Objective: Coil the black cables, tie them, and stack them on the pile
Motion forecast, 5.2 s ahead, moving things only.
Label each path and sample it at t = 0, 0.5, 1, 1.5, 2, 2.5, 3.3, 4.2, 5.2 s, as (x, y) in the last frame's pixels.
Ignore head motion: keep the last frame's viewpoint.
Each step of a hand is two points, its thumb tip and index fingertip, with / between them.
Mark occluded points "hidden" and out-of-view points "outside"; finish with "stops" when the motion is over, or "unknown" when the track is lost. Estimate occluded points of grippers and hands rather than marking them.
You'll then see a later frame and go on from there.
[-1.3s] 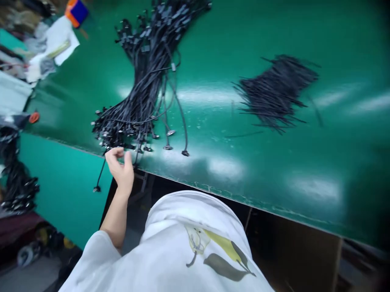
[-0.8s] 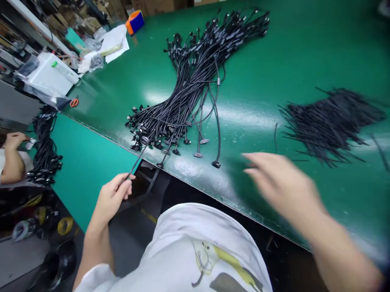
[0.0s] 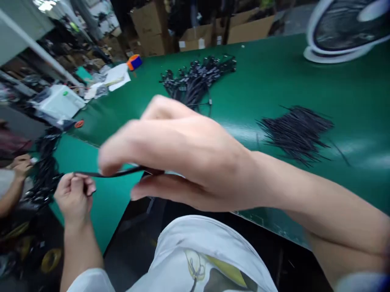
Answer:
black cable: (113, 174) (111, 121) (221, 164) (230, 152) (231, 147) (225, 146) (233, 159) (222, 158) (229, 161)
left hand: (85, 175)/(88, 181) (78, 166)/(90, 168) (197, 169)/(202, 177) (198, 150)/(206, 153) (193, 148)/(201, 148) (198, 149)/(203, 155) (224, 157)/(224, 167) (211, 153)/(218, 168) (225, 157)/(223, 171)
right hand: (118, 180)/(104, 163) (177, 166)/(174, 168) (256, 165)/(250, 164) (300, 177)/(282, 169) (298, 169)/(288, 163) (300, 170)/(292, 162) (241, 159)/(240, 157) (232, 156)/(228, 160) (235, 153)/(231, 149)

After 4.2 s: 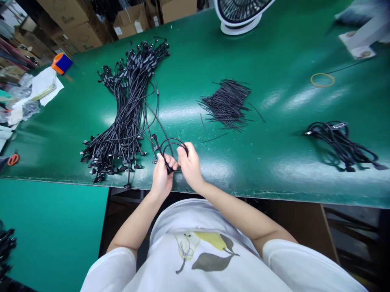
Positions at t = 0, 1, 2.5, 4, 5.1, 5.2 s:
black cable: (170, 152) (175, 153) (197, 159) (190, 164) (179, 154) (187, 172)
left hand: (158, 150)/(169, 163) (168, 151)/(173, 164) (197, 171)/(194, 178) (184, 167)/(189, 169) (133, 146)/(142, 147) (179, 165)/(182, 161)
right hand: (177, 147)/(177, 151) (178, 143)/(175, 141) (197, 155)/(195, 139) (200, 157)/(191, 149) (228, 173)/(222, 175) (209, 182)/(205, 185)

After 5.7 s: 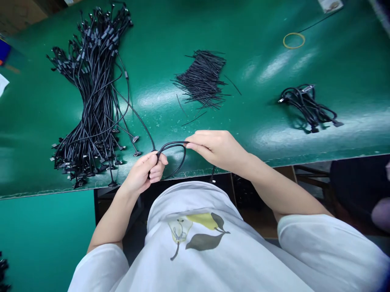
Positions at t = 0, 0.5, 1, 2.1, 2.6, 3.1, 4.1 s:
black cable: (172, 148) (155, 141) (157, 154) (168, 156) (166, 154) (173, 161) (178, 185)
left hand: (157, 154)/(164, 163) (131, 146)/(143, 136) (154, 157)/(161, 150) (181, 170)/(180, 164) (176, 165)/(175, 162) (180, 172)/(179, 173) (187, 178)/(188, 189)
right hand: (188, 145)/(183, 146) (190, 157)/(181, 144) (183, 174)/(179, 173) (159, 148)/(158, 134) (169, 149)/(163, 139) (177, 164)/(164, 166) (185, 176)/(192, 174)

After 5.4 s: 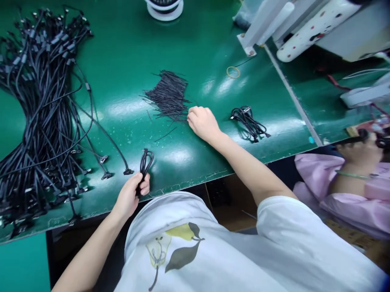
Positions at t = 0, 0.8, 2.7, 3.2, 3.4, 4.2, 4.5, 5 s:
black cable: (145, 168) (151, 168) (149, 167) (162, 172) (155, 164) (234, 125) (227, 132) (228, 140)
left hand: (146, 173)/(148, 183) (152, 172)/(155, 164) (147, 165)/(153, 162) (159, 183)/(155, 174) (159, 177)/(156, 164) (136, 173)/(124, 159) (99, 170)/(93, 156) (29, 195)/(45, 182)
right hand: (189, 120)/(188, 120) (181, 142)/(177, 142) (151, 165)/(155, 166) (156, 167)/(158, 168) (157, 171)/(156, 171) (232, 137)/(232, 128) (222, 135)/(226, 121) (91, 167)/(74, 156)

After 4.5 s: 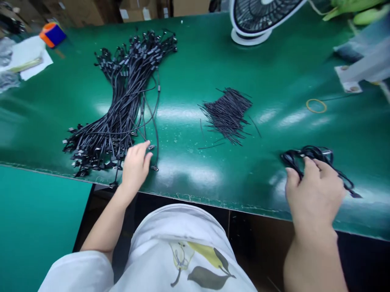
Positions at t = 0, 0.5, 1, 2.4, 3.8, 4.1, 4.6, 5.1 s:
black cable: hidden (122, 137) (151, 90) (181, 164) (185, 186) (192, 187) (189, 186) (177, 170)
left hand: (148, 152)/(148, 139) (108, 149)/(118, 145) (73, 149)/(83, 152) (178, 167)/(181, 171) (195, 202)/(194, 204) (194, 193)/(196, 201) (201, 204)/(191, 207) (192, 187)/(186, 186)
right hand: (284, 167)/(295, 153) (148, 147)/(140, 133) (248, 37)/(253, 24) (191, 185)/(192, 185) (177, 167)/(175, 178) (187, 156)/(183, 174) (186, 161)/(183, 176) (177, 176)/(179, 164)

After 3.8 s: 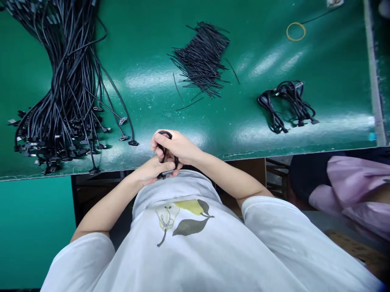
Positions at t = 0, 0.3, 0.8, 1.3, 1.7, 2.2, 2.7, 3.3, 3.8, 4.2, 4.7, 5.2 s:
black cable: (165, 152) (172, 151) (169, 151) (155, 139) (153, 137) (156, 136) (154, 137) (159, 143) (166, 145) (168, 142) (172, 146) (178, 149)
left hand: (177, 164)/(178, 167) (174, 156)/(180, 164) (185, 165)/(177, 170) (173, 152)/(168, 153) (155, 136)/(161, 150) (169, 141)/(169, 142) (173, 148)/(172, 141) (176, 153)/(175, 157) (156, 136)/(174, 154) (160, 130)/(172, 147) (170, 139)/(177, 152) (179, 145)/(179, 155)
right hand: (150, 133)/(153, 147) (158, 118)/(161, 140) (157, 124)/(161, 143) (155, 144)/(156, 132) (165, 138)/(154, 129) (166, 121)/(155, 121) (158, 121)/(153, 123) (154, 127)/(147, 119) (159, 118)/(157, 129) (161, 113)/(165, 128) (169, 91)/(165, 119) (176, 96)/(173, 116)

